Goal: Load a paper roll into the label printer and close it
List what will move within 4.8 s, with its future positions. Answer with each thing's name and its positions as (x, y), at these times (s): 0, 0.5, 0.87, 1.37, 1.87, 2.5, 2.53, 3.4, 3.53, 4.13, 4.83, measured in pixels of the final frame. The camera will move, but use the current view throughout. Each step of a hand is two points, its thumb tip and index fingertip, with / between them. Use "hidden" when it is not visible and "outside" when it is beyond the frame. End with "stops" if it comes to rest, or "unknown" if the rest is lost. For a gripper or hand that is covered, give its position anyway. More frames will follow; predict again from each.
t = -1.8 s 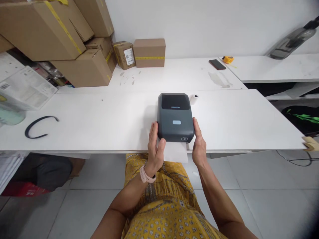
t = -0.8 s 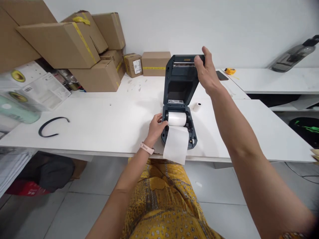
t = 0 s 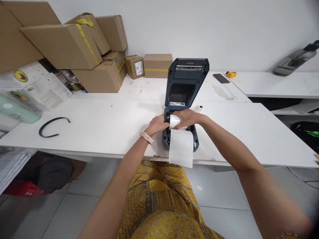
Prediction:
large white label roll: (178, 121) (197, 120) (211, 120) (211, 116) stops
small white paper roll: (199, 109) (199, 109) (199, 109) (199, 109) (205, 104) (199, 129) (189, 125) (180, 125) (180, 125) (178, 127) (179, 127)
left hand: (166, 125)/(168, 121) (166, 125)/(168, 121) (166, 124)/(168, 121) (166, 125)/(169, 120) (167, 125)/(170, 119) (167, 125)/(169, 119) (167, 125)/(169, 119) (171, 123)/(167, 113) (170, 130)/(176, 117) (182, 138)/(181, 140) (179, 153)/(184, 153)

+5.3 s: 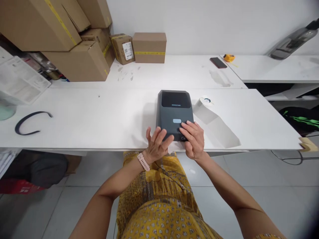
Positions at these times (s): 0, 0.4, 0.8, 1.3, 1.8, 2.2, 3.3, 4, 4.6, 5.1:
dark grey label printer: (175, 116) (175, 115) (176, 116) (176, 116) (175, 115) (177, 113) (174, 101) stops
small white paper roll: (172, 117) (172, 117) (172, 117) (172, 117) (172, 117) (172, 117) (171, 116) (176, 113) (258, 111) hidden
left hand: (172, 144)/(175, 137) (177, 144)/(175, 128) (156, 145)/(164, 150) (178, 143)/(174, 152) (155, 143)/(160, 148) (153, 124)/(155, 115) (164, 103)/(156, 93) (161, 103)/(157, 92) (161, 103)/(160, 96) (162, 103)/(161, 97)
right hand: (187, 141)/(179, 128) (191, 142)/(181, 130) (200, 142)/(196, 123) (192, 139)/(183, 125) (183, 128)/(176, 123) (200, 132)/(208, 110) (170, 113)/(168, 114) (179, 116)/(173, 110) (263, 106)/(253, 102) (210, 106)/(210, 99)

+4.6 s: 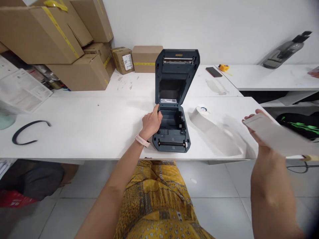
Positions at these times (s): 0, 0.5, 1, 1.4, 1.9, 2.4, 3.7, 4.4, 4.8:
large white label roll: (200, 114) (200, 114) (200, 114) (200, 114) (199, 114) (182, 117) (170, 121) stops
small white paper roll: (253, 121) hidden hidden hidden hidden hidden (199, 109) stops
right hand: (258, 116)/(249, 112) (206, 115)/(206, 108) (242, 98)/(231, 107) (209, 124)/(206, 119) (193, 117)/(196, 108) (184, 124)/(179, 111) (168, 124)/(165, 113) (168, 124)/(165, 113) (166, 121)/(164, 113)

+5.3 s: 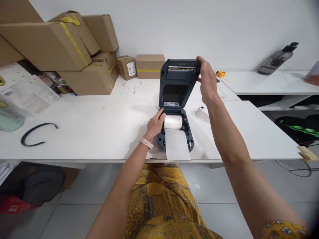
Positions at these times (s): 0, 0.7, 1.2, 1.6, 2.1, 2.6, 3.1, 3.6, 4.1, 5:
dark grey label printer: (175, 112) (176, 127) (177, 125) (177, 122) (177, 125) stops
left hand: (164, 113)/(163, 108) (164, 140)/(169, 133) (169, 136)/(157, 123) (171, 136)/(163, 123) (172, 145)/(159, 126) (165, 155)/(159, 149) (177, 150)/(177, 161) (157, 151)/(162, 150) (165, 148)/(160, 132) (164, 146)/(157, 132)
right hand: (198, 67)/(195, 54) (192, 145)/(180, 133) (188, 139)/(194, 125) (189, 140)/(191, 126) (189, 142)/(192, 125) (192, 142)/(186, 131) (193, 142)/(186, 131) (183, 140)/(176, 132) (199, 143)/(196, 126) (197, 141)/(197, 128)

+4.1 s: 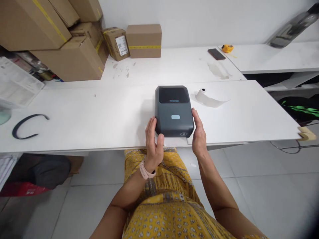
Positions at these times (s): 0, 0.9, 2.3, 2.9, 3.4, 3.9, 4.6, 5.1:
dark grey label printer: (174, 112) (173, 114) (173, 100) (172, 97) (172, 95) (172, 95) (172, 99) (171, 99)
large white label roll: hidden hidden (170, 108) (170, 108) (170, 108) (170, 107) (202, 112) (200, 104)
left hand: (161, 137)/(155, 120) (160, 134)/(152, 120) (157, 113)/(150, 105) (160, 113)/(157, 96) (157, 112)/(157, 109) stops
right hand: (197, 130)/(194, 111) (195, 128)/(196, 114) (208, 66)/(201, 48) (175, 86)/(174, 79) (165, 116)/(164, 101) (168, 115)/(164, 102) (199, 116)/(201, 103) (227, 83)/(222, 85)

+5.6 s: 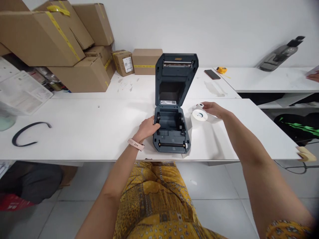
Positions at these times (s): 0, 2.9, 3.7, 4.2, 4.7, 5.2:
dark grey label printer: (171, 112) (172, 114) (173, 123) (173, 127) stops
small white paper roll: (200, 106) (170, 130) hidden hidden hidden hidden
left hand: (156, 125)/(159, 123) (171, 138)/(171, 139) (170, 159)/(174, 159) (171, 156)/(171, 145) (171, 154)/(173, 143) (164, 157)/(168, 168)

